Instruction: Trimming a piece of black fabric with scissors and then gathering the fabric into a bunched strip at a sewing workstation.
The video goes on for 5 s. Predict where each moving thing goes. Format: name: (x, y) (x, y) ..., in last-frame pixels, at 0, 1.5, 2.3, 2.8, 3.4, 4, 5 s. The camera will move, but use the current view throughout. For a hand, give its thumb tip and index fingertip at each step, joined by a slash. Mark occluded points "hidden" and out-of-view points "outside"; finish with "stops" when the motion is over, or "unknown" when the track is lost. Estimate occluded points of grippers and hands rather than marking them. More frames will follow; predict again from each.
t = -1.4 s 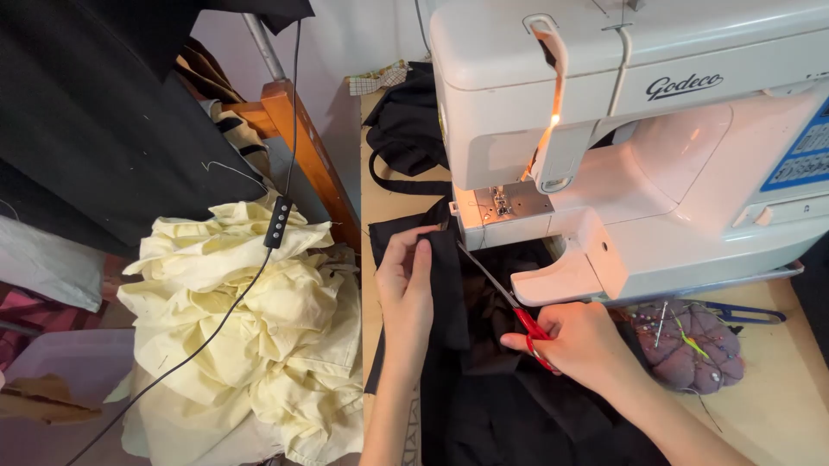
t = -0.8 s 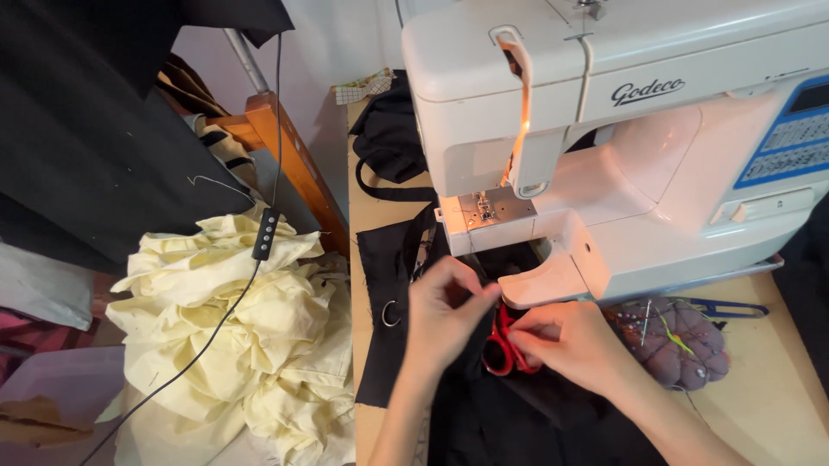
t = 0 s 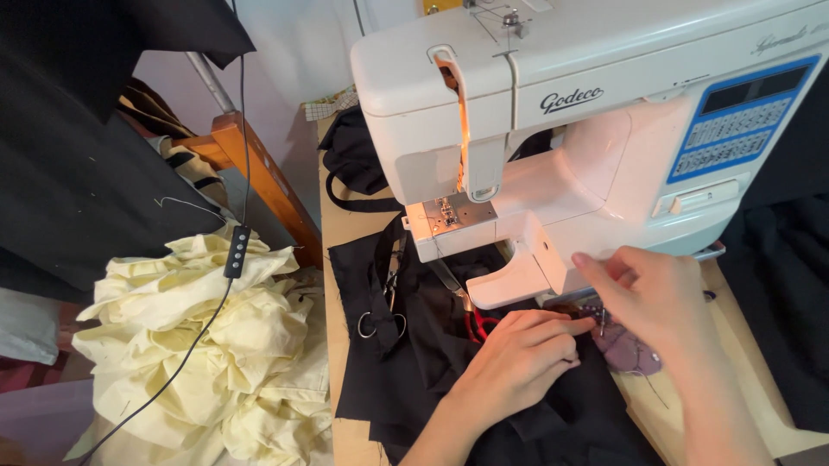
black fabric strip: (560, 318) (523, 305) (435, 285) (436, 287) stops
metal safety pin: hidden (605, 283) (457, 266) (445, 257) (436, 265) (460, 259) (457, 264)
left hand: (575, 360)/(567, 363) (536, 298)/(536, 301) (437, 259)/(412, 243) (432, 259)/(423, 247) (436, 265)/(425, 253) stops
right hand: (579, 259)/(604, 295) (609, 262)/(603, 248) (476, 249)/(475, 244) (457, 266)/(457, 268) (445, 286)/(439, 287) (465, 279)/(462, 277) (462, 278)/(464, 283)

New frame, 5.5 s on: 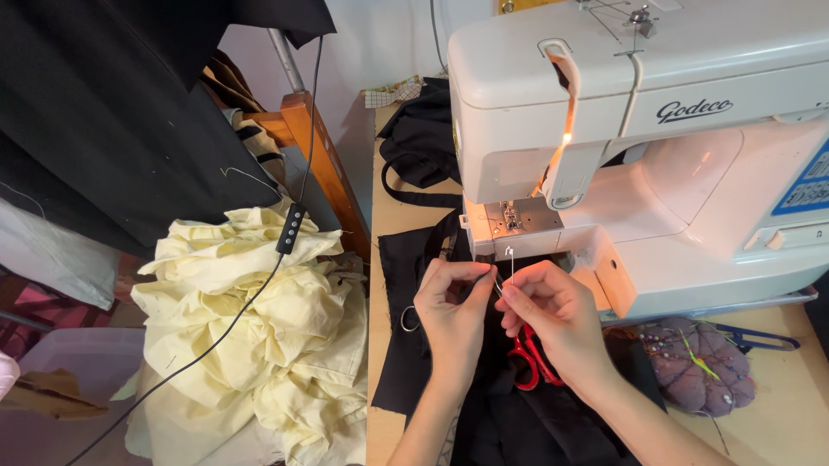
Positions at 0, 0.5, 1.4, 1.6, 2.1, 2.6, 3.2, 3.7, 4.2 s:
black fabric strip: (492, 300) (488, 287) (497, 289) (497, 287) (499, 285) (499, 283) (504, 287) (513, 289) (515, 290)
metal safety pin: (509, 271) (519, 269) (514, 272) (514, 272) (517, 273) (523, 269) (523, 260) (509, 264) (509, 262)
left hand: (493, 270)/(489, 270) (482, 279)/(478, 282) (503, 270)/(489, 253) (502, 270)/(486, 254) (500, 272)/(490, 266) (500, 277)/(493, 277) (507, 278)/(510, 261) stops
right hand: (506, 292)/(507, 295) (516, 289)/(522, 294) (509, 294)/(515, 293) (511, 293)/(520, 294) (511, 292)/(518, 297) (513, 291)/(519, 293) (522, 283)/(518, 265) (523, 286)/(508, 270) (524, 285)/(511, 268)

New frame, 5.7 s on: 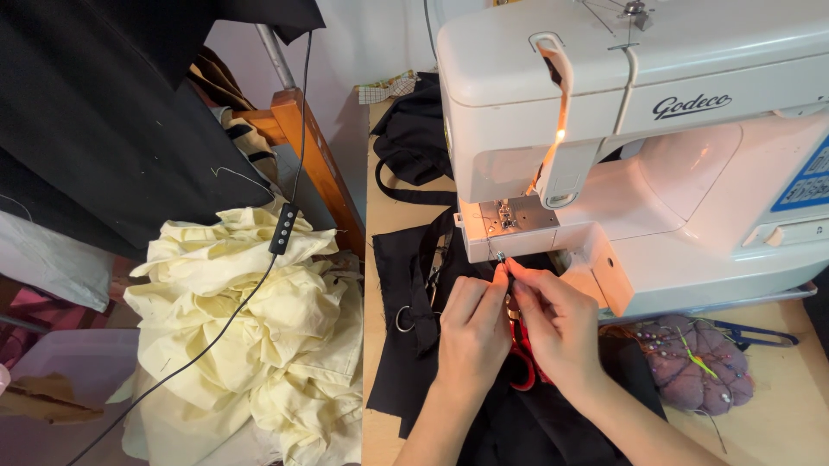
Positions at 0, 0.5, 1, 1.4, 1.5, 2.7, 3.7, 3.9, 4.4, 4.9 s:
black fabric strip: (509, 290) (498, 292) (494, 286) (484, 288) (480, 291) (513, 270) (538, 253) (522, 254) (538, 253) (518, 274)
left hand: (500, 281)/(503, 268) (500, 287)/(501, 260) (490, 277)/(496, 253) (471, 263)/(479, 266) (467, 262)/(478, 271) (502, 279)/(496, 299) (460, 263)/(445, 263) (440, 258)/(474, 278) (457, 280)/(443, 231) (501, 287)/(504, 283)
right hand: (520, 288)/(506, 267) (521, 283)/(512, 265) (517, 279)/(509, 271) (523, 277)/(511, 264) (529, 272)/(507, 266) (539, 261)/(556, 239) (617, 237)/(624, 239) (602, 245)/(601, 248) (611, 247)/(613, 249) (548, 257)/(558, 252)

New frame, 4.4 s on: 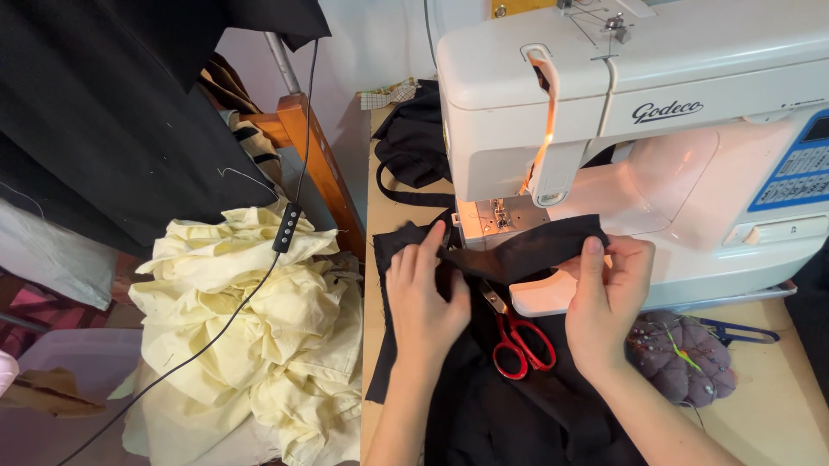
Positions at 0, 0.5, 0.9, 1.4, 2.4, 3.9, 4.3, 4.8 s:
black fabric strip: (531, 250) (512, 268) (512, 265) (512, 264) (510, 259) (506, 266) stops
left hand: (454, 275)/(441, 227) (495, 280)/(498, 276) (502, 277)/(498, 288) (498, 272)/(499, 289) (508, 280)/(495, 295) (498, 276)/(498, 283) (490, 267)/(494, 275) (497, 277)/(499, 282)
right hand: (599, 244)/(601, 245) (540, 252)/(549, 248) (551, 246)/(557, 243) (536, 256)/(552, 244) (543, 251)/(548, 251) (527, 261)/(538, 264) (519, 261)/(533, 257) (536, 262)/(528, 271)

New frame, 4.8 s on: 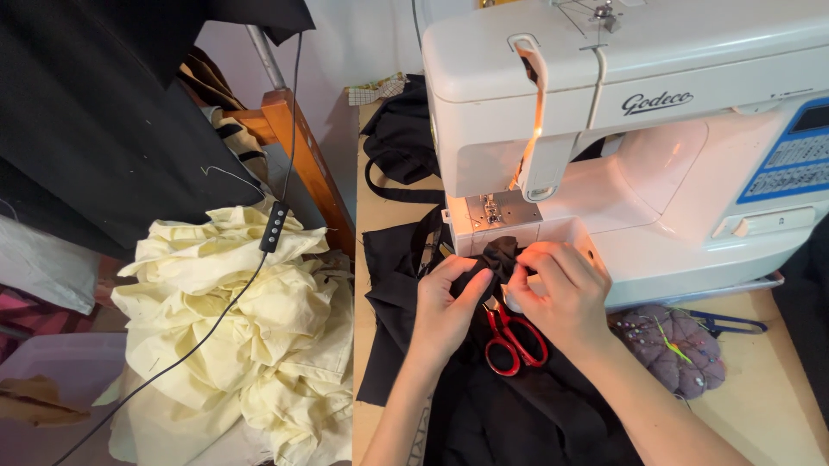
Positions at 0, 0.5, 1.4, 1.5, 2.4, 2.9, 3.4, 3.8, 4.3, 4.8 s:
black fabric strip: (494, 260) (500, 266) (500, 261) (498, 260) (496, 263) (494, 264) (495, 267) (501, 261) (500, 266) (497, 279)
left hand: (489, 272)/(491, 277) (495, 276)/(495, 281) (487, 266)/(488, 274) (482, 265)/(486, 276) (489, 270)/(490, 278) (484, 273)/(493, 264) (486, 275)/(489, 254) (498, 280)/(489, 256) (491, 276)/(487, 279) (495, 283)/(486, 280)
right hand: (529, 256)/(520, 265) (540, 246)/(536, 251) (530, 242)/(531, 246) (537, 240)/(538, 231) (529, 259)/(525, 255) (511, 263)/(517, 257) (531, 258)/(530, 261) (529, 258)/(528, 230) (516, 264)/(502, 265) (508, 286)/(489, 259)

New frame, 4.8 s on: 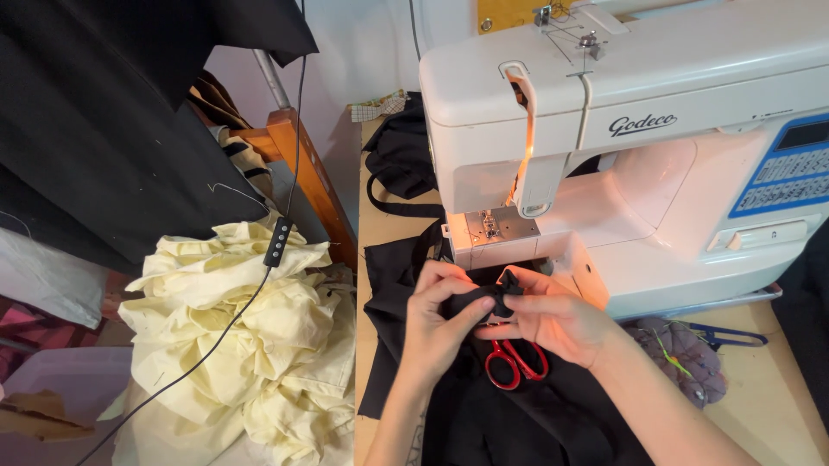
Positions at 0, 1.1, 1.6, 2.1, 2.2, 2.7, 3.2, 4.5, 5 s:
black fabric strip: (494, 295) (493, 293) (496, 280) (495, 294) (494, 295) (496, 280) (490, 279) stops
left hand: (492, 299)/(483, 296) (491, 302)/(453, 283) (474, 289)/(470, 293) (493, 301)/(476, 291) (489, 301)/(461, 285) (475, 288)/(471, 294) (466, 283)/(467, 299) (463, 281)/(459, 285) (460, 280)/(457, 282)
right hand: (505, 302)/(486, 275) (502, 297)/(504, 295) (515, 273)/(519, 271) (507, 295)/(511, 296) (499, 294)/(506, 296) (503, 283)/(506, 280) (525, 268)/(525, 275) (504, 282)/(510, 264) (501, 296)/(507, 267)

